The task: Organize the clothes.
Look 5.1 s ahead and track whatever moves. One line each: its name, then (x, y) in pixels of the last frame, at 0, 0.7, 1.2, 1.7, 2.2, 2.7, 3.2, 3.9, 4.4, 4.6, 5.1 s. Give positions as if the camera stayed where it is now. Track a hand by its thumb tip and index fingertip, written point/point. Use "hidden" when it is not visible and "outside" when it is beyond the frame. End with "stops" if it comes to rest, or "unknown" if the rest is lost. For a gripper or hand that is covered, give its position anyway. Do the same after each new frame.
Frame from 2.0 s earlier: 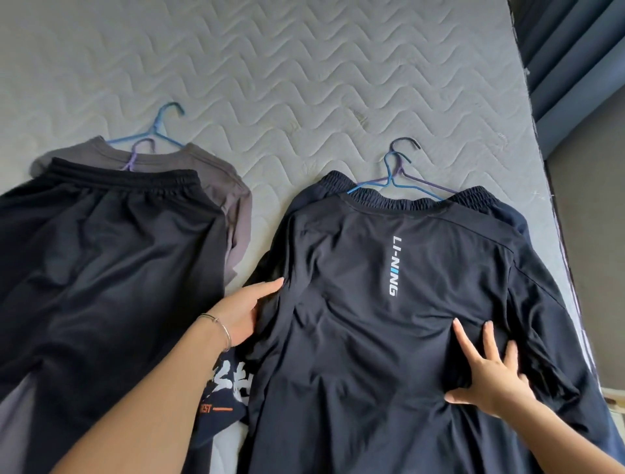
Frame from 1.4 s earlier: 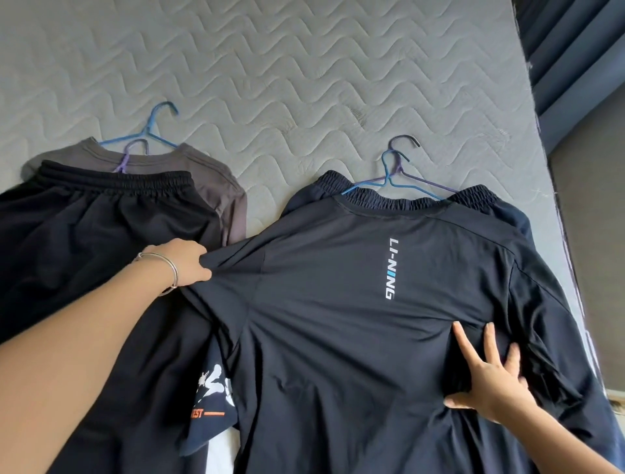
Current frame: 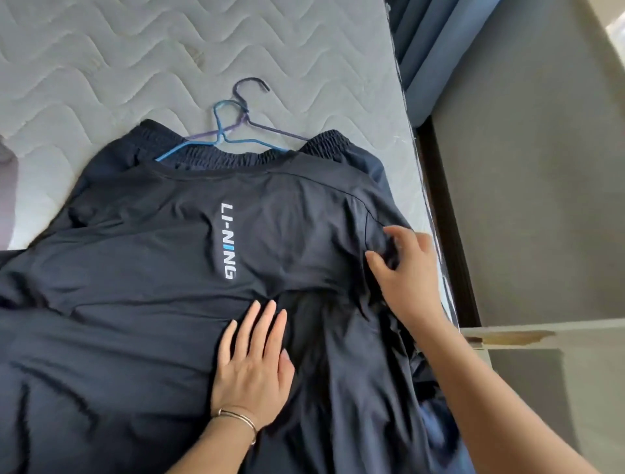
black Li-Ning T-shirt on a blue hanger: (215, 362) (233, 400) (237, 386) (224, 363) (225, 374) (235, 430) outside outside outside outside outside
left hand: (280, 354)/(277, 313) (279, 349)/(273, 312) (279, 347)/(271, 310) (279, 348)/(273, 310) (278, 349)/(276, 310) (261, 396)/(266, 355) outside outside outside outside outside
right hand: (366, 252)/(382, 227) (429, 304)/(443, 319) (535, 296)/(538, 263) (417, 231)/(425, 225) (370, 244)/(372, 217) (351, 433)/(364, 378) outside outside outside outside outside

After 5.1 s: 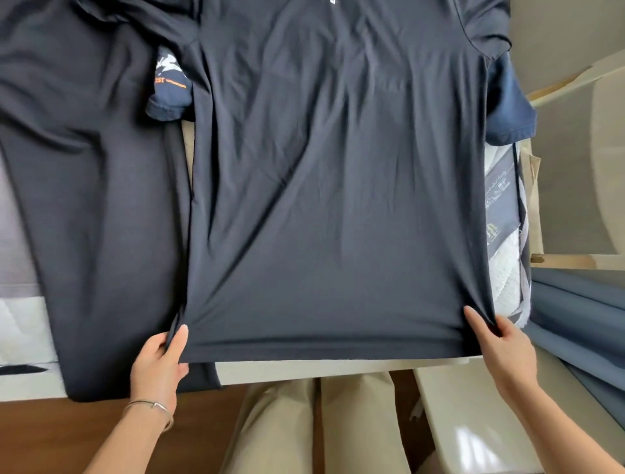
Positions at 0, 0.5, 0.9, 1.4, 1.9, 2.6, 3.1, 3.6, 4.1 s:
black Li-Ning T-shirt on a blue hanger: (340, 151) (338, 149) (337, 150) (343, 153) (344, 150) (343, 149) (343, 152) (339, 120) (329, 65)
left hand: (184, 325)/(187, 327) (187, 352)/(195, 333) (196, 341)/(192, 332) (192, 339)/(190, 339) (185, 320)/(163, 312) (251, 254)/(226, 242) (279, 125)/(267, 99) (302, 38)/(286, 17) (257, 37)/(238, 27)
right hand: (468, 307)/(484, 339) (469, 347)/(470, 341) (480, 330)/(479, 323) (495, 330)/(503, 330) (506, 326)/(522, 323) (430, 254)/(446, 237) (385, 130)/(389, 105) (358, 51)/(361, 28) outside

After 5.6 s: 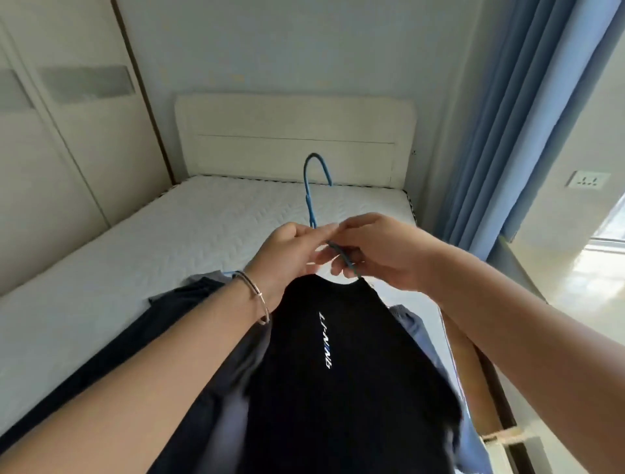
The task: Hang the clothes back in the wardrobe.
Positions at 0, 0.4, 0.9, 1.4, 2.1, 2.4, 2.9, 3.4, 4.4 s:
black Li-Ning T-shirt on a blue hanger: (347, 391) outside hidden hidden hidden hidden outside outside outside
left hand: (338, 225)/(330, 237) outside unknown
right hand: (331, 242)/(314, 249) (35, 136)/outside unknown

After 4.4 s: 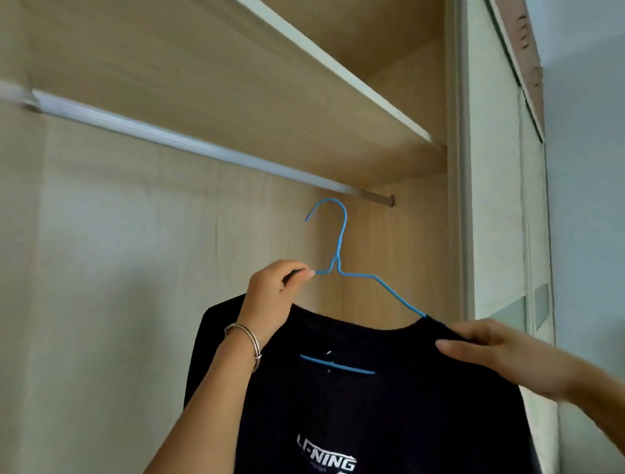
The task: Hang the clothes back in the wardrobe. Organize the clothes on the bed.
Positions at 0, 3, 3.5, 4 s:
black Li-Ning T-shirt on a blue hanger: (352, 420) outside hidden hidden

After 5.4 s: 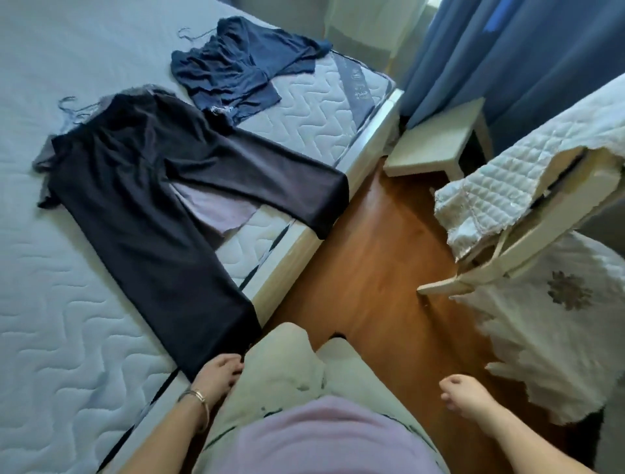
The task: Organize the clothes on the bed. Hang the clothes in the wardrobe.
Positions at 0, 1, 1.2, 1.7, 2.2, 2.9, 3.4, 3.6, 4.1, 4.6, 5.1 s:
black drawstring trousers on a purple hanger: (161, 176) (161, 176) (161, 176) (170, 180) (162, 173) (101, 85) outside outside hidden hidden hidden
left hand: (238, 369)/(243, 367) (175, 203)/(177, 204) (135, 180)/(131, 185) (130, 180)/(115, 178) (132, 180)/(117, 178) outside outside unknown
right hand: (444, 388)/(440, 397) (282, 159)/(282, 165) (197, 127)/(195, 131) (91, 117)/(93, 121) (72, 120)/(79, 117) outside unknown

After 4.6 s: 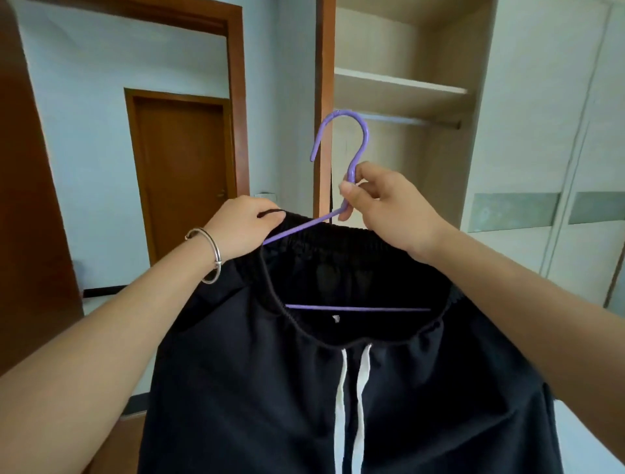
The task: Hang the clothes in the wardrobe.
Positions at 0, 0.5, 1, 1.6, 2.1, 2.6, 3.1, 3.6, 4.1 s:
black drawstring trousers on a purple hanger: (347, 391) (341, 294) (364, 266) (411, 249) (423, 206) (409, 184) (406, 174) (402, 185) (392, 203)
left hand: (284, 204)/(288, 213) (345, 194)/(342, 199) (381, 194)/(383, 201) (432, 166)/(436, 171) (425, 145)/(421, 158) (405, 134)/(405, 144) (408, 128)/(405, 130) (406, 147)/(405, 149) (394, 210)/(395, 213)
right hand: (343, 178)/(341, 195) (341, 179)/(342, 186) (403, 197)/(406, 207) (460, 185)/(467, 178) (443, 156)/(446, 153) (420, 153)/(420, 158) (415, 137)/(415, 139) (413, 150)/(410, 151) (395, 225)/(394, 226)

